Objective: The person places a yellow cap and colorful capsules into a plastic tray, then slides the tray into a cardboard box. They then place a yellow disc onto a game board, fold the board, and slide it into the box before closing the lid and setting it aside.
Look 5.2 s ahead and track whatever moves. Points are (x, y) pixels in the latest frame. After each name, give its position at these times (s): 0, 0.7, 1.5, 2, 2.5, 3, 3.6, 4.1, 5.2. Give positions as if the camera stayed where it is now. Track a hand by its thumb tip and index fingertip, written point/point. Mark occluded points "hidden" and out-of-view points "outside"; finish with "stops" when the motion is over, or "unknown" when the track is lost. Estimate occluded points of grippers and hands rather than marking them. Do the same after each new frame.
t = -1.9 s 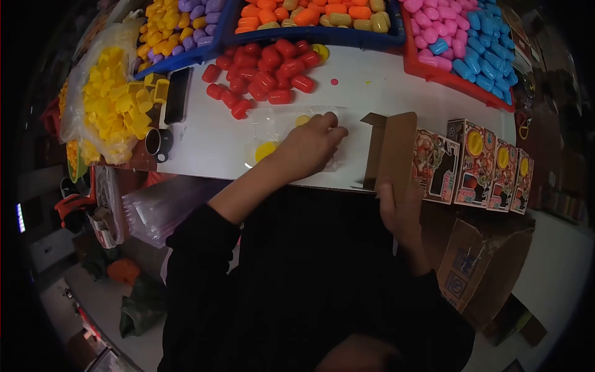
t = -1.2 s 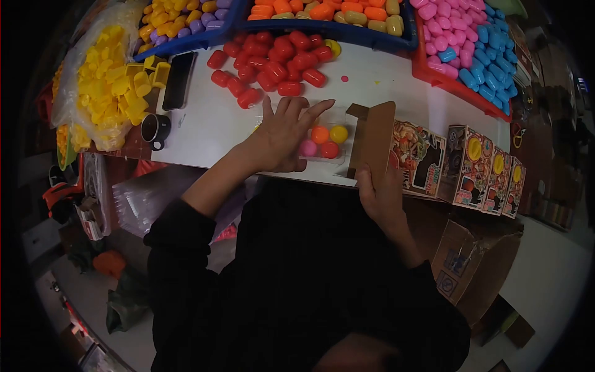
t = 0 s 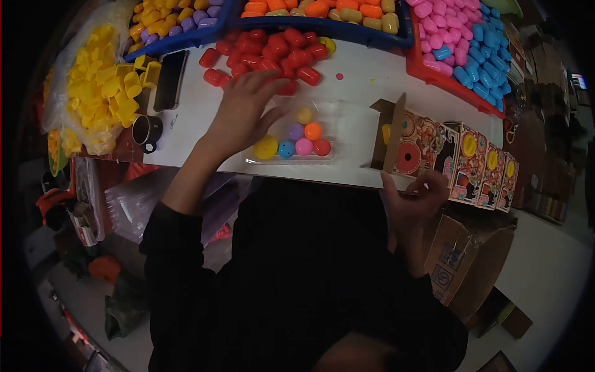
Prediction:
printed cardboard toy box: (420, 151) (419, 151) (433, 156) (414, 153) (397, 145) (394, 142) (371, 141) stops
clear plastic tray: (293, 133) (293, 133) (293, 133) (294, 134) (290, 132) (308, 133) (296, 127) stops
yellow capsule: (387, 133) (367, 128) (346, 124) (331, 129) (325, 134) (345, 142) hidden hidden hidden
yellow cylindrical cap: (265, 147) (265, 147) (265, 147) hidden hidden hidden (279, 129) (275, 128) (275, 142)
orange capsule: (313, 131) hidden hidden hidden (307, 136) (329, 139) hidden hidden hidden
red capsule: (322, 147) (322, 147) (322, 147) (323, 145) (316, 150) (335, 155) hidden hidden hidden
pink capsule: (304, 146) (304, 146) (304, 146) (300, 147) (296, 148) (315, 150) stops
blue capsule: (286, 149) (286, 149) (286, 149) hidden hidden hidden (296, 149) stops
purple capsule: (296, 131) hidden hidden hidden hidden hidden (306, 133) stops
tan capsule: (304, 115) hidden hidden hidden (301, 120) (326, 123) (320, 119) stops
left hand: (285, 117)/(290, 83) (378, 150)/(388, 153) (340, 132)/(347, 113) (328, 151)/(354, 104) (278, 161)/(310, 101) (294, 157)/(338, 104) (306, 143)/(307, 76) (270, 112)/(263, 104) (270, 130)/(267, 128)
right hand: (396, 172)/(419, 164) (370, 171)/(404, 141) (394, 173)/(396, 170) (375, 169)/(380, 166) (353, 164)/(357, 157) (356, 169)/(357, 163) (321, 159)/(322, 146) stops

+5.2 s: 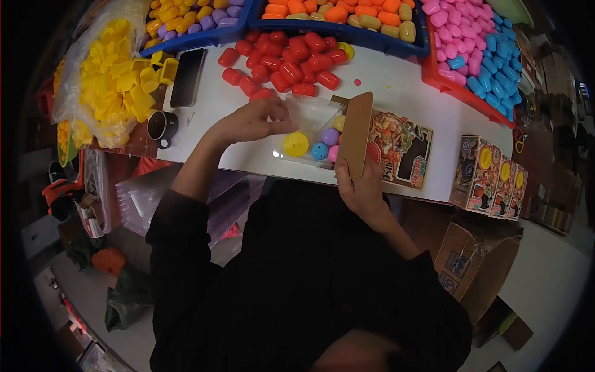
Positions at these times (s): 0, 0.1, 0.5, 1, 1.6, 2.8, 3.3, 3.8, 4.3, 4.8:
printed cardboard toy box: (390, 146) (391, 145) (391, 146) (392, 147) (377, 145) stops
yellow disc knob: (345, 51) (345, 51) (345, 51) (345, 51) (345, 51) (348, 55) (375, 65) (378, 142) (356, 150) (351, 155)
left hand: (291, 132)/(288, 130) (289, 138)/(285, 135) (291, 134)/(286, 137) (294, 148)/(298, 148) (323, 123)/(333, 132) (329, 173)/(347, 142) (339, 168)/(353, 142) (338, 172)/(350, 140) (342, 168)/(350, 120) (341, 156)/(343, 139)
right hand: (341, 162)/(343, 151) (341, 161)/(343, 151) (341, 162)/(342, 153) (341, 164)/(342, 155) (361, 177)/(371, 146) (352, 65)/(344, 54) (378, 68)/(379, 61) (383, 153)/(387, 139) (357, 167)/(364, 148) (360, 171)/(361, 154)

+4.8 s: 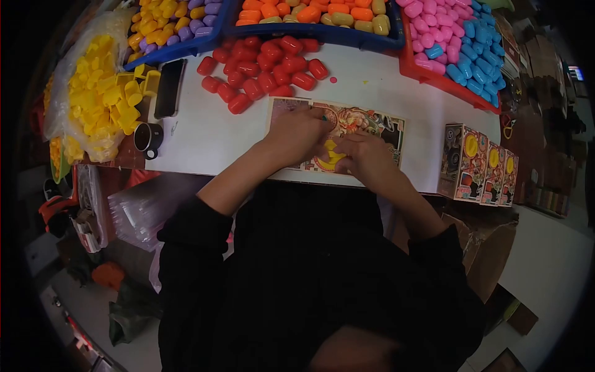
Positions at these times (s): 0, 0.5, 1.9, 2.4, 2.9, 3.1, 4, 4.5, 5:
printed cardboard toy box: (355, 139) (355, 140) (407, 113) (476, 104) (522, 180) (527, 181) (520, 187) stops
yellow disc knob: (329, 153) (333, 153) hidden hidden (529, 201) (534, 200) (528, 203) stops
yellow plastic bowl: outside outside outside outside outside outside (346, 186) (348, 152) (361, 137)
bunch of yellow discs: hidden hidden hidden hidden hidden hidden (379, 169) (367, 141) (349, 87)
left hand: (319, 154)/(320, 137) (274, 107)/(258, 80) (396, 134)/(430, 99) (354, 109)/(364, 72) unknown
right hand: (339, 167)/(339, 151) (331, 164)/(336, 136) (407, 152)/(432, 109) (489, 144)/(517, 126) (515, 201)/(526, 205) (515, 200)/(531, 210) (503, 155)/(515, 145) (405, 195)/(403, 126) (378, 93)/(386, 61)

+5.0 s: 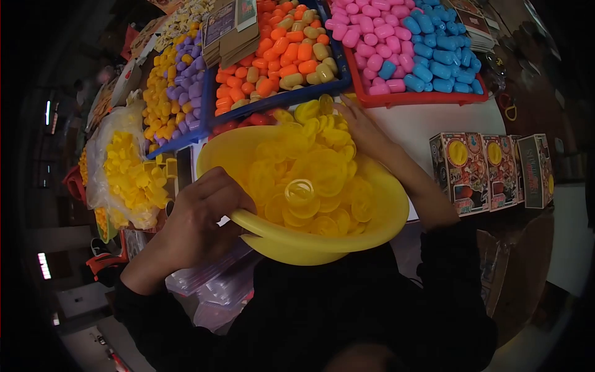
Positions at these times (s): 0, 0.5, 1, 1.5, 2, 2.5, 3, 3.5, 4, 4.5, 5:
yellow plastic bowl: (302, 193) (298, 189) (253, 224) (159, 212) (124, 54) (139, 59) hidden hidden hidden hidden hidden
bunch of yellow discs: (318, 139) (329, 130) (333, 126) (346, 128) (327, 132) (325, 133) (325, 133) (311, 142) (320, 134) (326, 133) (326, 133)
clear plastic tray: hidden hidden hidden hidden hidden hidden hidden (173, 269) (173, 271) (169, 263) (276, 206)
left hand: (243, 225)/(246, 213) (243, 228)/(244, 216) (207, 275)/(207, 269) (168, 275)/(163, 275) (136, 56)/(130, 60) (151, 67)/(133, 62) (150, 226)/(130, 221) (187, 286)/(177, 283) (186, 289)/(185, 295) (154, 282)/(162, 281) (162, 165)/(158, 161)
right hand: (340, 138)/(336, 106) (344, 186)/(327, 164) (340, 159)/(345, 138) (329, 168)/(358, 133) (330, 174)/(352, 139) (325, 182)/(340, 148) (318, 92)/(310, 71) (305, 170)/(300, 141) (306, 179)/(299, 166) (274, 233)/(263, 210) (299, 235)/(289, 226)

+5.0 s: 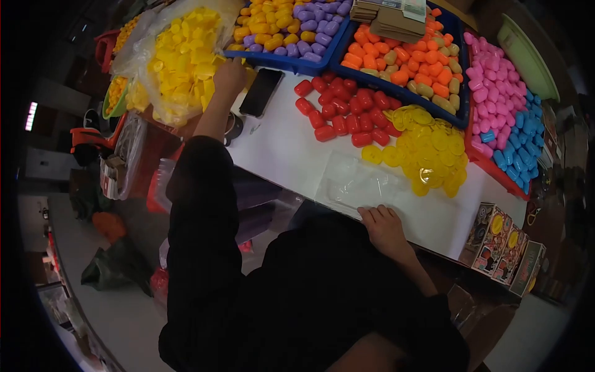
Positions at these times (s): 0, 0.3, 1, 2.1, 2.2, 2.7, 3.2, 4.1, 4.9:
clear plastic tray: (358, 184) (364, 184) (372, 187) (382, 187) (383, 188) (382, 187) (378, 186) stops
yellow cylindrical cap: hidden hidden (266, 58) (356, 193) (358, 191) (356, 190) (352, 188) (354, 182) (354, 182)
red capsule: hidden hidden hidden (477, 148) hidden hidden hidden (398, 202) (398, 202)
pink capsule: hidden hidden hidden hidden hidden hidden (454, 132) (372, 193) (372, 193)
blue capsule: hidden hidden hidden hidden hidden hidden (462, 142) (385, 197) (385, 197)
orange capsule: hidden hidden hidden hidden hidden hidden hidden (445, 73) (457, 127)
left hand: (244, 70)/(240, 63) (240, 67)/(240, 62) (269, 61)/(263, 57) (350, 184)/(350, 183) (351, 182)/(351, 182) (351, 180)/(350, 180) (349, 179)/(348, 180) (321, 143)/(317, 127) (287, 24)/(285, 14)
right hand: (364, 223)/(362, 210) (369, 222)/(365, 209) (374, 222)/(371, 210) (467, 139)/(472, 145) (497, 152)/(502, 160) (501, 139)/(505, 131) (447, 148)/(448, 129) (439, 75)/(450, 69) (452, 132)/(460, 123)

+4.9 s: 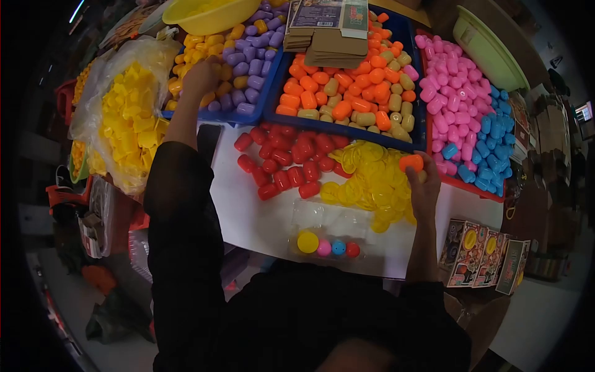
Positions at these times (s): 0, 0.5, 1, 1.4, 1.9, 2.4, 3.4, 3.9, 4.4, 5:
orange capsule: (411, 163) (350, 240) (340, 245) stops
tan capsule: (419, 176) (393, 212) (367, 244) (350, 247) stops
printed cardboard toy box: (328, 19) hidden hidden hidden (330, 15) (437, 98) (428, 272) (421, 273) (439, 269) (407, 275)
left hand: (218, 71)/(214, 60) (328, 241)/(337, 229) (345, 235)/(348, 218) (337, 232)/(340, 225) (335, 213)/(334, 207) (413, 156)/(406, 90) (407, 300)/(436, 262) (398, 298)/(421, 285) (395, 284)/(412, 219) (356, 295)/(375, 292)
right hand: (406, 167)/(415, 153) (354, 252)/(354, 228) (356, 250)/(368, 234) (350, 258)/(356, 238) (340, 33)/(379, 20) (446, 173)/(469, 153) (419, 303)/(445, 291) (405, 303)/(445, 263) (450, 302)/(470, 270) (372, 304)/(391, 280)

